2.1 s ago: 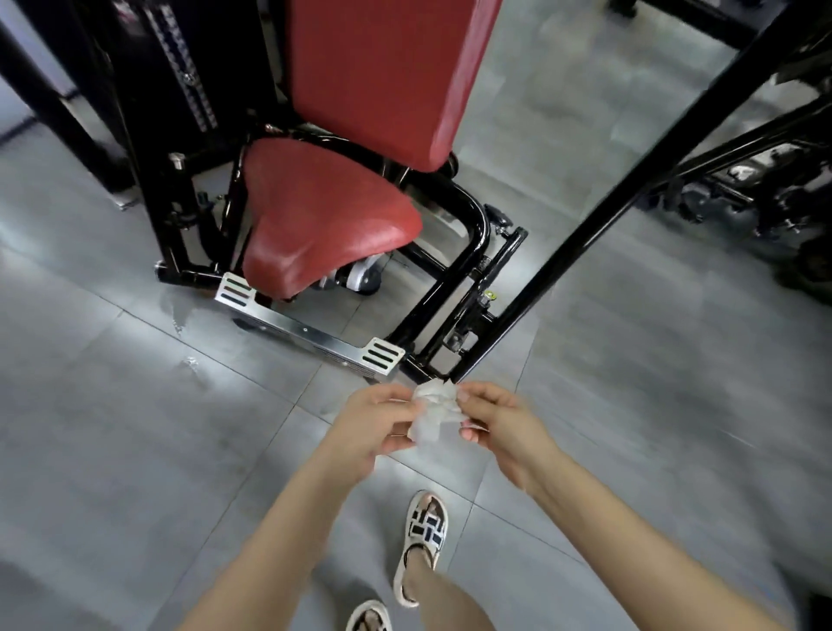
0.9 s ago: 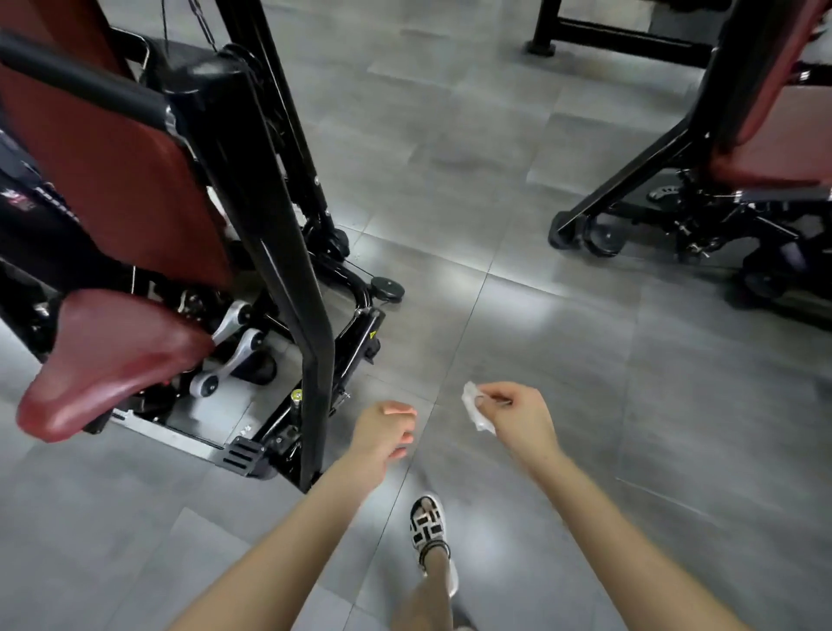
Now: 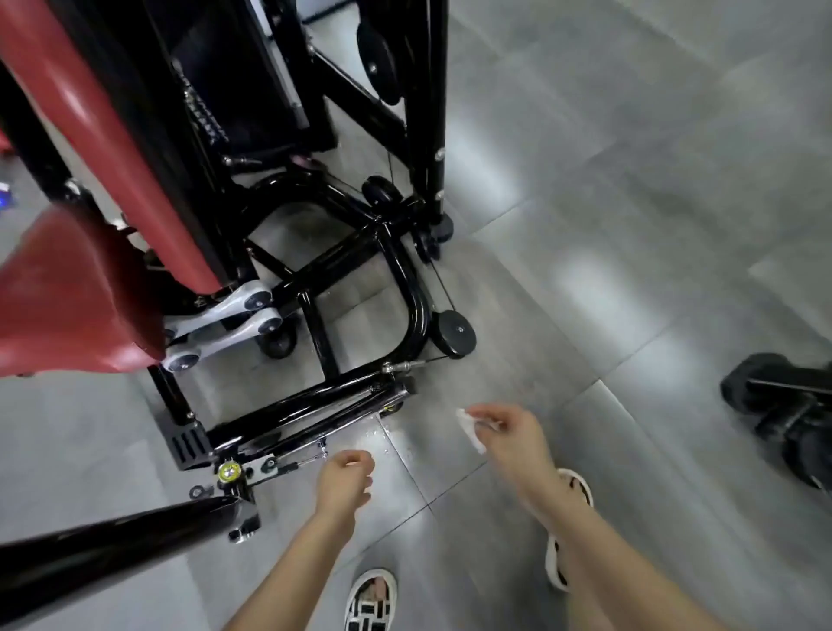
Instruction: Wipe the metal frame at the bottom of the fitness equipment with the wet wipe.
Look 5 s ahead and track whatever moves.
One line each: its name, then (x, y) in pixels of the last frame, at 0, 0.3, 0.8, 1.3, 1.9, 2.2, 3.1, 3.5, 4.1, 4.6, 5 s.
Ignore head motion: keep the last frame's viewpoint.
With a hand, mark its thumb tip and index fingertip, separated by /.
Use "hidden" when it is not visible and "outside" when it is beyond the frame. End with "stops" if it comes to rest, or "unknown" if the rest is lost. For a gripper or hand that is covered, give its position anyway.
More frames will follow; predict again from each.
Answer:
white wet wipe: (471, 428) (426, 376) (383, 393) (356, 421) (308, 449) (319, 445) (298, 456) (323, 442) (364, 419) (331, 478) (332, 436)
left hand: (370, 465)/(372, 461) (381, 443)/(379, 437) (368, 429)/(366, 426) (338, 444)/(335, 444) (305, 460)/(292, 461) (304, 460)/(294, 464) (306, 460)/(292, 467) (324, 466)/(316, 465) (367, 427)/(355, 422) (333, 475)/(338, 478) (339, 434)/(330, 435)
right hand: (479, 426)/(459, 415) (426, 370)/(417, 375) (399, 385)/(389, 398) (357, 419)/(345, 428) (312, 441)/(300, 453) (318, 436)/(314, 450) (302, 441)/(300, 458) unknown

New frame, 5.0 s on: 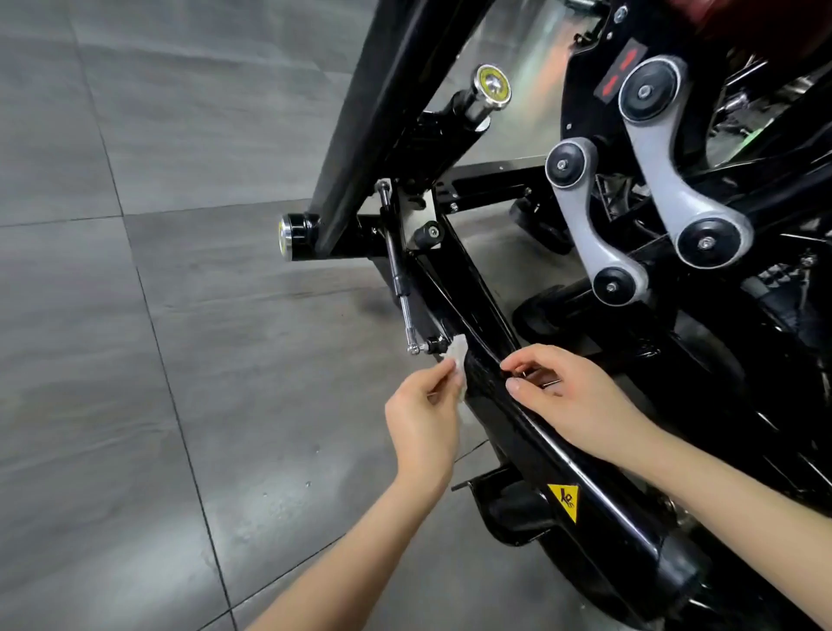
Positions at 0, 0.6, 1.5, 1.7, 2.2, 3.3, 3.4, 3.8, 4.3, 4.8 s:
white wet wipe: (456, 360) (507, 393) (629, 536) (568, 477) (383, 330) (407, 293) (397, 291) (409, 295) (416, 287) (423, 278)
left hand: (458, 374)/(456, 356) (498, 399)/(500, 408) (595, 528)/(658, 545) (557, 490)/(579, 469) (387, 339)/(392, 324) (403, 290)/(396, 271) (394, 287)/(391, 276) (410, 299)/(408, 280) (402, 276)/(402, 272) (419, 292)/(410, 287)
right hand: (503, 382)/(493, 369) (580, 349)/(538, 359) (755, 467)/(676, 461) (716, 433)/(647, 434) (503, 334)/(503, 362) (468, 281)/(439, 296) (463, 278)/(443, 293) (447, 317)/(441, 296) (430, 325)/(435, 289) (432, 310)/(436, 287)

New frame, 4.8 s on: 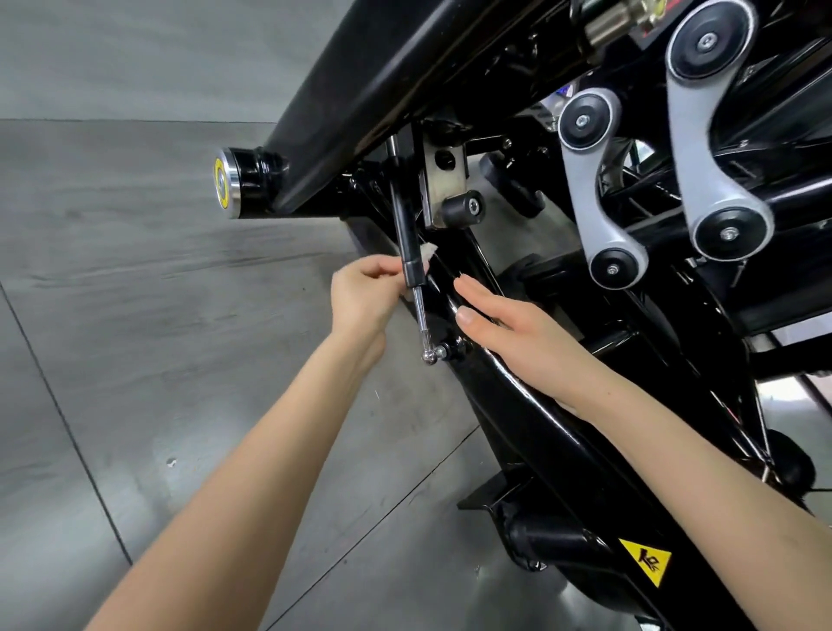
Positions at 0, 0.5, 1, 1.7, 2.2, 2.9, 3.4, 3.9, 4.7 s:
white wet wipe: (426, 256) (391, 279) (515, 296) outside (730, 532) (715, 491) (760, 498) (743, 501) (737, 536)
left hand: (423, 275)/(417, 271) (395, 296)/(390, 293) (533, 322)/(526, 304) outside outside (783, 475)/(772, 476) (744, 459)/(738, 461) (734, 453)/(730, 457) (718, 475)/(718, 486)
right hand: (457, 310)/(452, 274) (495, 296)/(479, 280) (525, 306)/(511, 291) outside (755, 560)/(738, 522) (742, 528)/(727, 488) (780, 523)/(780, 482) (801, 517)/(783, 475) (763, 572)/(702, 525)

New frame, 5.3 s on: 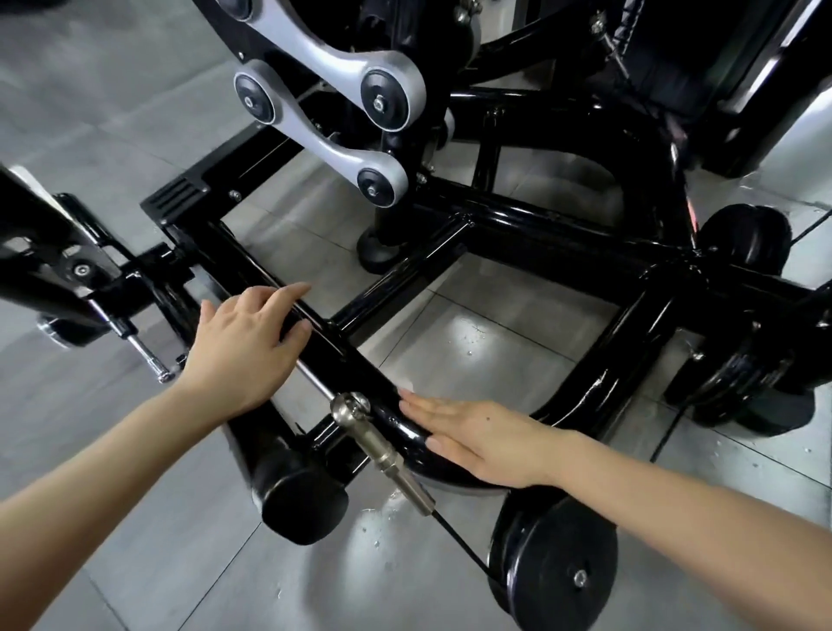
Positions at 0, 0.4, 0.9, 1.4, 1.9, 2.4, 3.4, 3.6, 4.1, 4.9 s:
white wet wipe: (406, 392) (335, 346) (355, 305) (372, 270) (367, 381) (432, 422) (630, 357) (641, 344) (655, 311) (588, 216)
left hand: (312, 313)/(305, 281) (282, 295)/(277, 262) (298, 299)/(301, 271) (297, 295)/(303, 272) (292, 292)/(298, 271) (378, 301)/(389, 277) (587, 366)/(571, 343) (606, 384)/(591, 352) (602, 398)/(590, 356) (498, 259)/(500, 248)
right hand: (425, 438)/(400, 399) (357, 384)/(335, 360) (390, 280)/(386, 264) (374, 294)/(374, 268) (395, 399)/(372, 386) (437, 476)/(405, 448) (618, 389)/(617, 351) (634, 375)/(633, 341) (641, 327)/(633, 299) (588, 240)/(592, 203)

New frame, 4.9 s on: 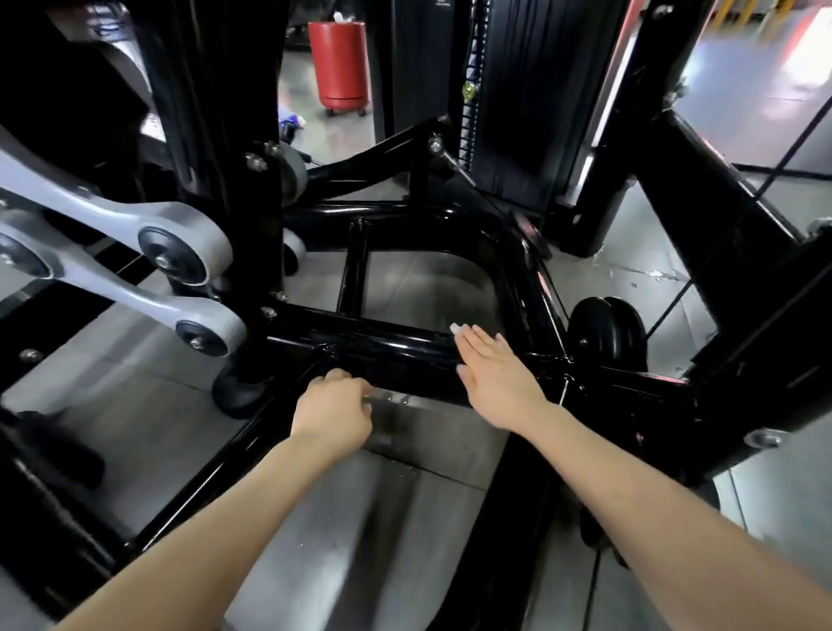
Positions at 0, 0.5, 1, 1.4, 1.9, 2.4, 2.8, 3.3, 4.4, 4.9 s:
white wet wipe: (458, 330) (523, 346) (332, 324) (387, 352) (506, 338) (530, 331) (507, 279) (515, 317) (517, 341) (526, 377)
left hand: (366, 398)/(371, 380) (291, 441)/(290, 374) (284, 426)/(299, 368) (278, 435)/(298, 366) (286, 422)/(296, 375) (362, 370)/(385, 317) (356, 357)/(396, 320) (356, 355)/(396, 320) (368, 376)/(396, 323) (332, 431)/(372, 386)
right hand: (462, 358)/(459, 317) (529, 382)/(523, 341) (353, 352)/(327, 319) (406, 391)/(394, 380) (487, 371)/(504, 341) (515, 351)/(531, 328) (508, 285)/(506, 276) (528, 326)/(512, 315) (501, 367)/(512, 355) (519, 415)/(519, 385)

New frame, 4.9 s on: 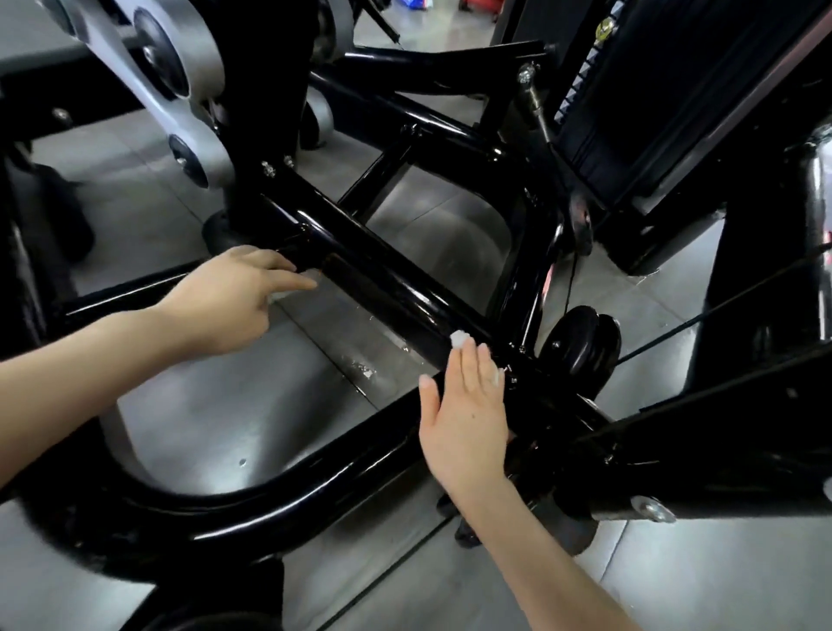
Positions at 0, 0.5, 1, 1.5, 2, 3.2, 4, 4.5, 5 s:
white wet wipe: (463, 342) (375, 408) (288, 475) (186, 600) (255, 577) outside hidden hidden hidden
left hand: (255, 297)/(315, 278) (152, 430)/(217, 421) (137, 541)/(212, 485) (113, 523)/(206, 487) (141, 520)/(211, 486) outside unknown
right hand: (428, 369)/(459, 349) (351, 453)/(370, 409) (259, 539)/(291, 470) outside/(194, 586) outside/(261, 588) outside unknown

